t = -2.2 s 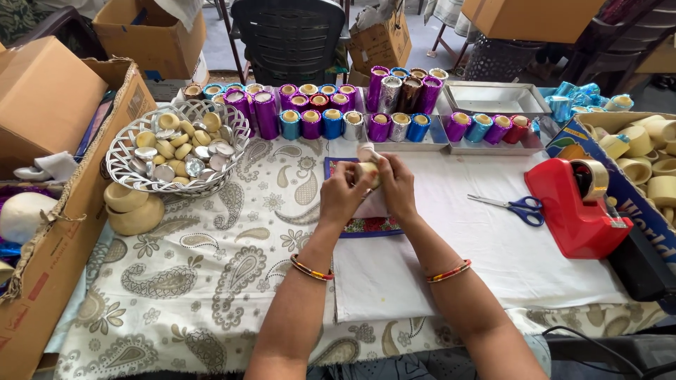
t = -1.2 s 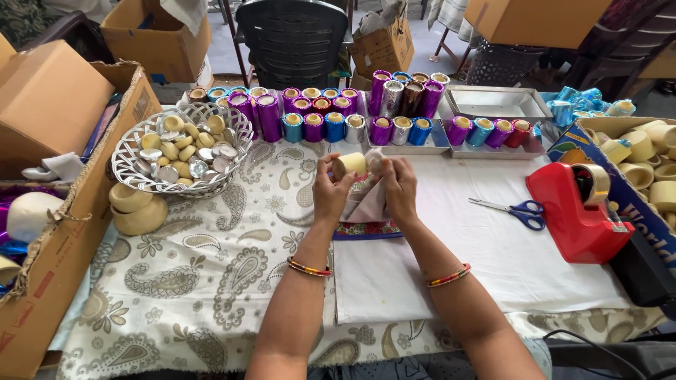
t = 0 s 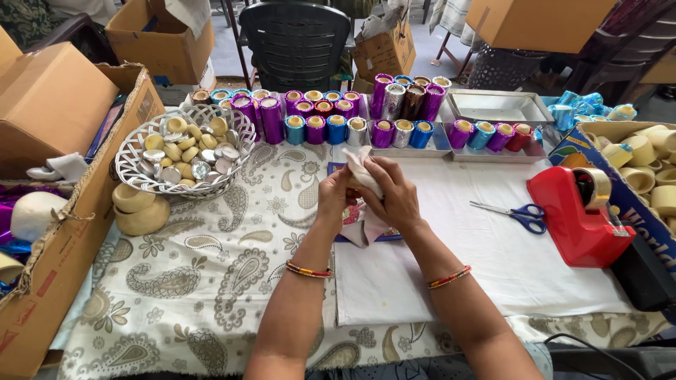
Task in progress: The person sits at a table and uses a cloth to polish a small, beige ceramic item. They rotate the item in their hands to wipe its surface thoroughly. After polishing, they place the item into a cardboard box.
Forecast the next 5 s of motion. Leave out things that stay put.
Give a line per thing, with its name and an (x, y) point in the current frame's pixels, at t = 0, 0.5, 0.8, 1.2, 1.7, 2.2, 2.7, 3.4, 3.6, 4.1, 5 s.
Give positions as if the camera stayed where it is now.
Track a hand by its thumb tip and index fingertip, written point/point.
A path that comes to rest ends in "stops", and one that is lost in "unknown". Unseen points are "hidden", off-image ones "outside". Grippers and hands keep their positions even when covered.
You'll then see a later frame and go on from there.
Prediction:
small beige cylindrical cup: (354, 184) (375, 186) (355, 177) (377, 186) (362, 184) (345, 173) (371, 193) (357, 178) hidden hidden hidden
pale pink cloth: (364, 184) (376, 202) (365, 182) (383, 195) (370, 206) (357, 194) (389, 188) (367, 205) (372, 181) (356, 197) (372, 188)
left hand: (346, 165)/(358, 174) (383, 196)/(368, 165) (369, 178)/(356, 160) (394, 202)/(380, 171) (374, 192)/(361, 191) (350, 170)/(336, 164) (380, 197)/(366, 180) (359, 175)/(356, 175) (357, 177)/(357, 170) (362, 187)/(357, 169) (361, 173)/(358, 172)
right hand: (364, 180)/(371, 159) (401, 160)/(380, 155) (374, 173)/(362, 159) (416, 156)/(390, 156) (396, 160)/(386, 156) (352, 193)/(356, 165) (412, 155)/(407, 158) (377, 172)/(371, 171) (395, 161)/(388, 158) (369, 178)/(368, 161) (375, 174)/(373, 162)

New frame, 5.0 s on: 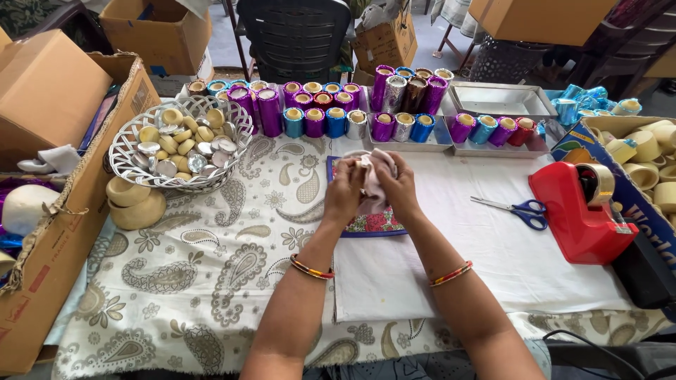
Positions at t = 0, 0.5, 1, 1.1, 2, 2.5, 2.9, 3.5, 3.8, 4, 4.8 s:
small beige cylindrical cup: hidden (353, 161) (355, 162) (356, 164) (363, 179) (354, 173) (355, 185) (350, 176) (340, 179) (347, 177) (352, 169)
pale pink cloth: (373, 180) (369, 196) (362, 182) (368, 188) (383, 169) (368, 174) (376, 203) (374, 195) (366, 192) (365, 194) (370, 181)
left hand: (362, 165)/(359, 164) (353, 159)/(353, 156) (347, 164)/(353, 156) (358, 169)/(359, 157) (375, 187)/(360, 148) (369, 178)/(350, 153) (360, 169)/(352, 172) (334, 159)/(340, 167) (326, 155)/(331, 171) (346, 160)/(336, 172) (355, 169)/(349, 176)
right hand: (376, 166)/(375, 154) (359, 179)/(361, 158) (364, 170)/(370, 153) (370, 164)/(373, 152) (381, 169)/(387, 151) (372, 170)/(373, 158) (366, 176)/(369, 169) (378, 159)/(365, 171) (350, 192)/(354, 178) (361, 194)/(355, 174) (372, 164)/(364, 161)

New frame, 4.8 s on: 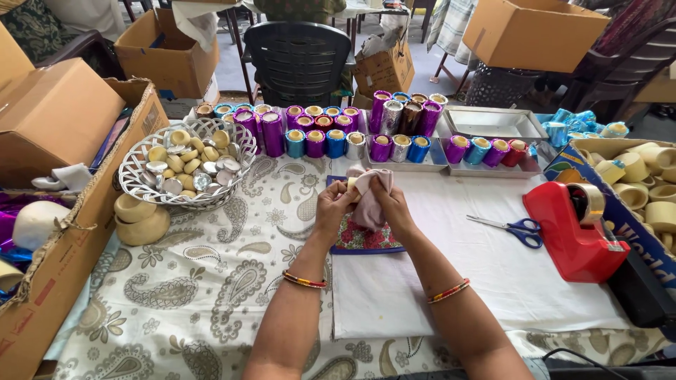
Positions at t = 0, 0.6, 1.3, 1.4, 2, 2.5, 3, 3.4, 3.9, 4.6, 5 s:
small beige cylindrical cup: (353, 188) (351, 181) (344, 173) stops
pale pink cloth: (370, 199) (366, 197) (370, 198) (371, 196) (365, 193) (367, 190) (366, 192) (367, 191) (362, 191) (372, 186) (368, 188)
left hand: (356, 188)/(350, 195) (357, 187)/(346, 170) (347, 178)/(337, 164) (352, 184)/(346, 166) (344, 179)/(338, 165) (346, 181)/(340, 163) (342, 180)/(336, 164) (346, 182)/(341, 165) (344, 183)/(340, 166) (343, 179)/(340, 163) (344, 177)/(341, 163)
right hand: (372, 183)/(363, 181) (375, 181)/(361, 184) (377, 185)/(368, 179) (376, 184)/(368, 174) (371, 188)/(364, 175) (370, 188)/(364, 176) (369, 192)/(363, 176) (370, 192)/(365, 175) (368, 193)/(365, 174) (372, 192)/(370, 165) (370, 195)/(370, 168)

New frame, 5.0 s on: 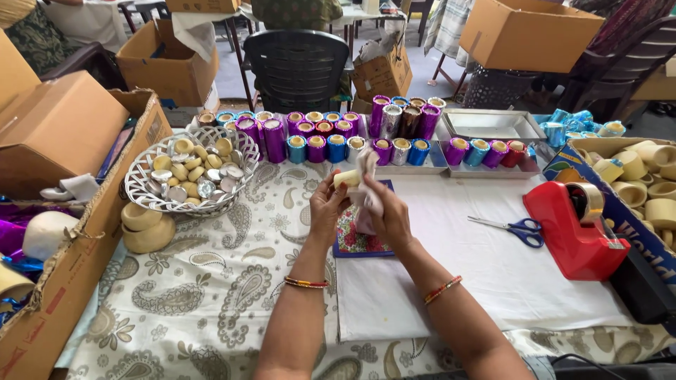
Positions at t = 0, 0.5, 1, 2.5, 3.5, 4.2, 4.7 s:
small beige cylindrical cup: (346, 180) (349, 183) (344, 183) (365, 195) (357, 194) (354, 200) (358, 203)
pale pink cloth: (367, 194) (366, 196) (363, 196) (376, 204) (374, 204) (368, 200) (371, 211)
left hand: (343, 184)/(340, 170) (346, 186)/(342, 173) (340, 184)/(339, 175) (362, 194)/(356, 177) (364, 200)/(350, 181) (366, 203)/(333, 161) (368, 205)/(334, 163)
right hand: (369, 201)/(369, 174) (367, 199)/(366, 174) (370, 195)/(365, 173) (379, 189)/(380, 173) (379, 189)/(380, 187) (366, 193)/(361, 179) (371, 184)/(367, 182)

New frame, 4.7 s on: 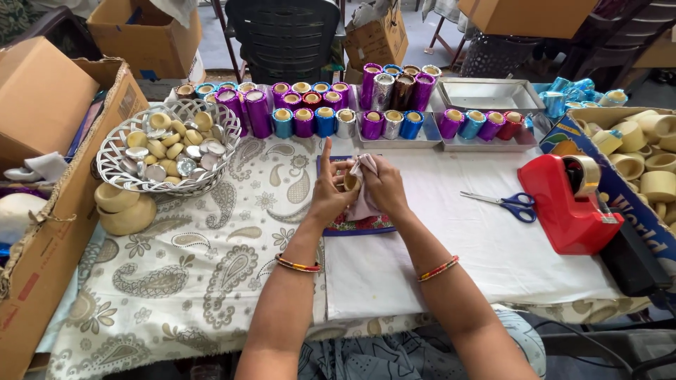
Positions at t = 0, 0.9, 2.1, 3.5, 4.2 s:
pale pink cloth: (364, 190) (362, 186) (369, 187) (358, 172) (352, 160)
left hand: (361, 184)/(325, 139) (347, 164)/(350, 167) (375, 181)/(363, 163) (335, 161)/(347, 165) (328, 161)/(341, 161)
right hand: (365, 162)/(360, 159) (349, 181)/(353, 165) (379, 157)/(378, 144) (355, 173)/(356, 160) (357, 174)/(353, 158)

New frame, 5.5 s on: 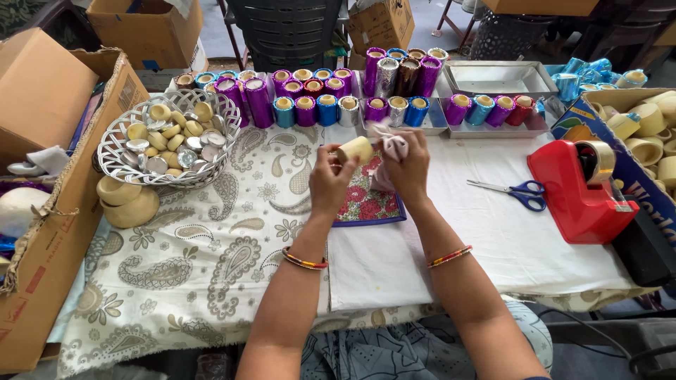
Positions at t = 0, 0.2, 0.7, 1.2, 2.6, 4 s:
small beige cylindrical cup: (355, 152) (360, 169) (347, 167) hidden (358, 158) (351, 176)
pale pink cloth: (389, 154) (380, 176) (361, 166) (355, 172) (439, 179) (439, 179)
left hand: (356, 158)/(341, 147) (368, 175)/(367, 156) (342, 151)/(352, 159) (337, 150)/(350, 151) (343, 169)/(340, 149) (15, 217)/outside
right hand: (379, 139)/(391, 134) (373, 148)/(371, 149) (355, 172)/(353, 152) (349, 186)/(348, 164) (348, 169)/(358, 139) (345, 193)/(351, 153)

